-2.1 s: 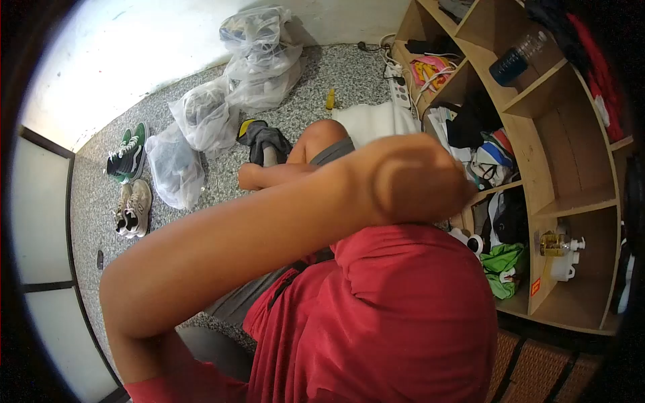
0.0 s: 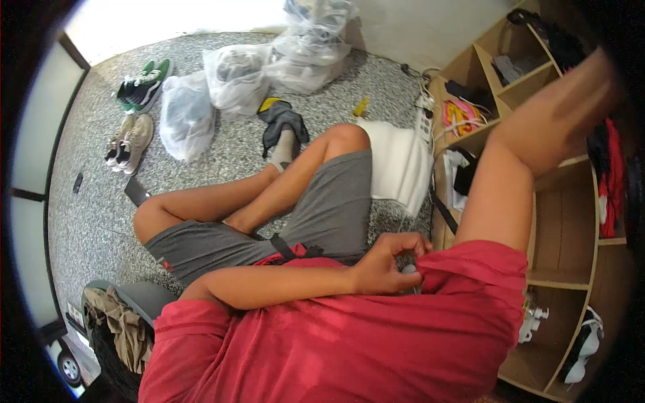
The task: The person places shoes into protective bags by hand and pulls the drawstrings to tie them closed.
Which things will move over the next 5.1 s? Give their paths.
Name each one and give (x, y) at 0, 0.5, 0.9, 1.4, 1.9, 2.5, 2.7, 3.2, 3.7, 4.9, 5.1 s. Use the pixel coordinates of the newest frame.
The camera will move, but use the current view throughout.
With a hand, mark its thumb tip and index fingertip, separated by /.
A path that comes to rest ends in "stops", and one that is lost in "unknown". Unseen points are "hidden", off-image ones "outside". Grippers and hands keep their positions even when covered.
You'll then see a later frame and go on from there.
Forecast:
pair of beige sneakers: (129, 142) (129, 142) (129, 142) (129, 142) (129, 142) (135, 140) (135, 142) (123, 135) (128, 138) (141, 152) (141, 152)
translucent white drawstring bag: (397, 163) (397, 163) (397, 163) (397, 163) (397, 163) (397, 163) (387, 138) (401, 115) (409, 111) (193, 158) (193, 161)

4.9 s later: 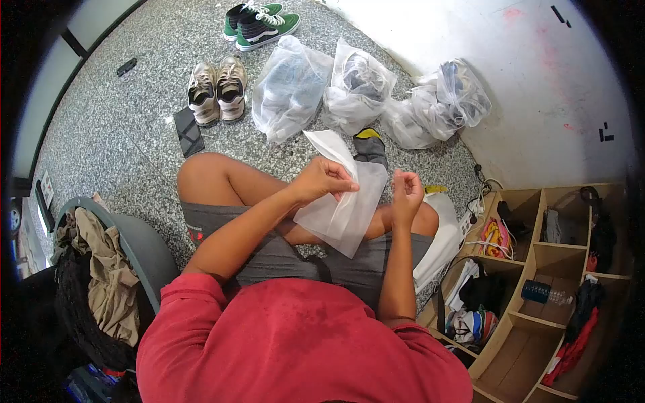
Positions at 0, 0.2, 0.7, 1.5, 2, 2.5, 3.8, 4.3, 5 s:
pair of beige sneakers: (218, 91) (218, 91) (218, 91) (209, 91) (273, 165) (330, 192) (332, 188) (336, 181) (371, 170)
translucent white drawstring bag: (343, 196) (341, 199) (286, 145) (133, 37) (171, 79) (288, 119) (320, 148) (312, 145) (389, 138)
left hand: (356, 187)/(351, 187) (359, 197)/(352, 194) (230, 86)/(244, 86) (132, 57)/(152, 38) (182, 95)/(211, 78) (271, 158)/(304, 129) (314, 197)/(350, 171) (301, 184)/(292, 148) (334, 198)/(340, 162)
right hand: (392, 173)/(390, 174) (357, 181)/(358, 186) (360, 155)/(354, 162) (207, 125)/(216, 105) (321, 200)/(326, 163) (360, 246)/(373, 214) (334, 236)/(349, 222) (363, 216)/(364, 204) (422, 207)/(407, 188)

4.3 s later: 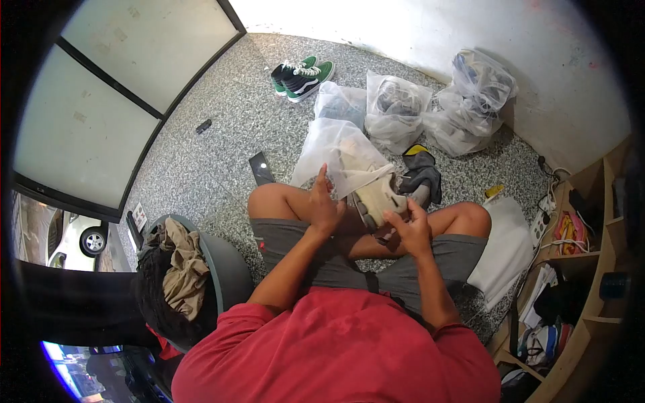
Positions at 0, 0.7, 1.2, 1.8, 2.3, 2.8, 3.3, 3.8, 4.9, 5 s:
pair of beige sneakers: (371, 189) (405, 176) (395, 178) (354, 193) (363, 214) (386, 180) (407, 168) (379, 163) (380, 158) (378, 156)
translucent white drawstring bag: (338, 159) (386, 135) (379, 139) (342, 161) (356, 175) (379, 152) (394, 145) (379, 152) stops
left hand: (340, 195)/(322, 164) (359, 199)/(351, 165) (354, 179)/(346, 158) (340, 190)/(328, 163) (350, 202)/(348, 201) (370, 188)/(368, 182) (405, 162)/(401, 153) (421, 159)/(418, 152) (359, 197)/(371, 178) (357, 209)/(370, 196)
right hand: (387, 212)/(391, 203) (450, 197)/(434, 183) (436, 205)/(422, 190) (360, 236)/(373, 221) (360, 259)/(369, 246) (380, 229)/(387, 215) (390, 216)/(391, 202) (388, 205)/(388, 202) (395, 208)/(410, 189) (396, 205)/(409, 186)

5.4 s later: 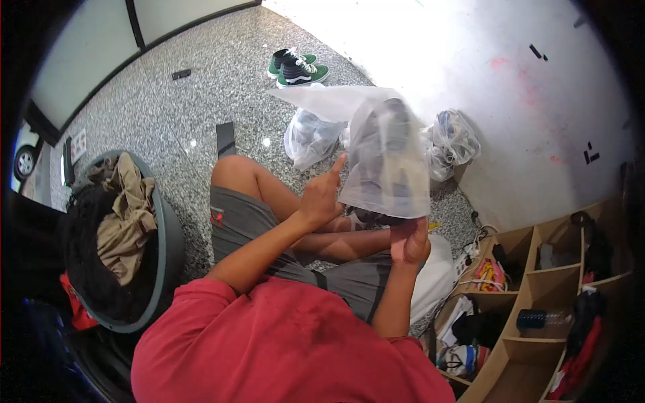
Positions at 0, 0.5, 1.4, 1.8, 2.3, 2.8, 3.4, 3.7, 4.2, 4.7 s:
pair of beige sneakers: (388, 161) (378, 157) (351, 171) (346, 159) (354, 175) (339, 189) (349, 206) stops
translucent white drawstring bag: (381, 151) (367, 151) (346, 180) (346, 171) (348, 191) (349, 208) (353, 229) (356, 229) (354, 235) (359, 225)
left hand: (339, 196)/(340, 155) (340, 211)/(332, 170) (318, 222)/(300, 186) (317, 211)/(293, 180) (319, 238)/(306, 204) (321, 256)/(341, 244) (294, 250)/(318, 238) (304, 248)/(326, 241) (320, 231)/(316, 217) (341, 256)/(343, 258)
right hand: (420, 212)/(414, 192) (390, 203)/(395, 186) (348, 200)/(361, 188) (342, 191)/(361, 181) (354, 195)/(363, 191) (335, 206)/(349, 197) (345, 272)/(344, 263) (386, 268)/(387, 280) (411, 262)/(407, 267) (370, 274)/(362, 278)

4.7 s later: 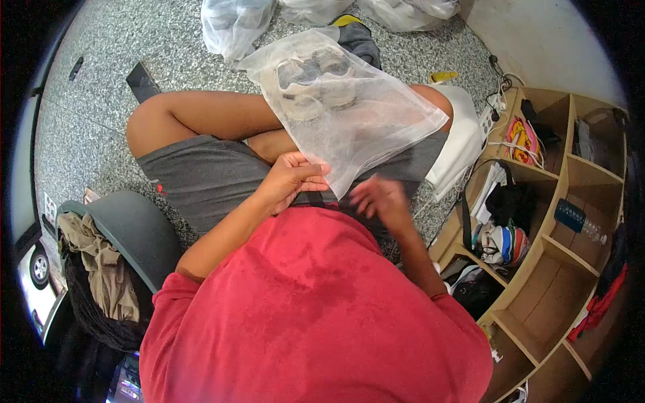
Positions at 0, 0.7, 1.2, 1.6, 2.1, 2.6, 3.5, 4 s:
pair of beige sneakers: (310, 83) (310, 83) (310, 83) (310, 83) (310, 83) (310, 83) (315, 65) (305, 62)
translucent white drawstring bag: (338, 109) (341, 116) (342, 116) (348, 112) (349, 107) (340, 108) (331, 82) (352, 89)
left hand: (324, 166)/(328, 165) (334, 189)/(335, 169) (334, 192)/(338, 185) (347, 187)/(350, 190) (358, 192)/(350, 209) (343, 175)/(345, 188) (331, 156)/(340, 154) (352, 126)/(340, 60)
right hand: (374, 179)/(365, 185) (343, 205)/(342, 213) (339, 200)/(333, 200) (349, 198)/(352, 206) (352, 197)/(350, 197) (330, 211)/(335, 211) (269, 256)/(282, 235) outside/(411, 0)

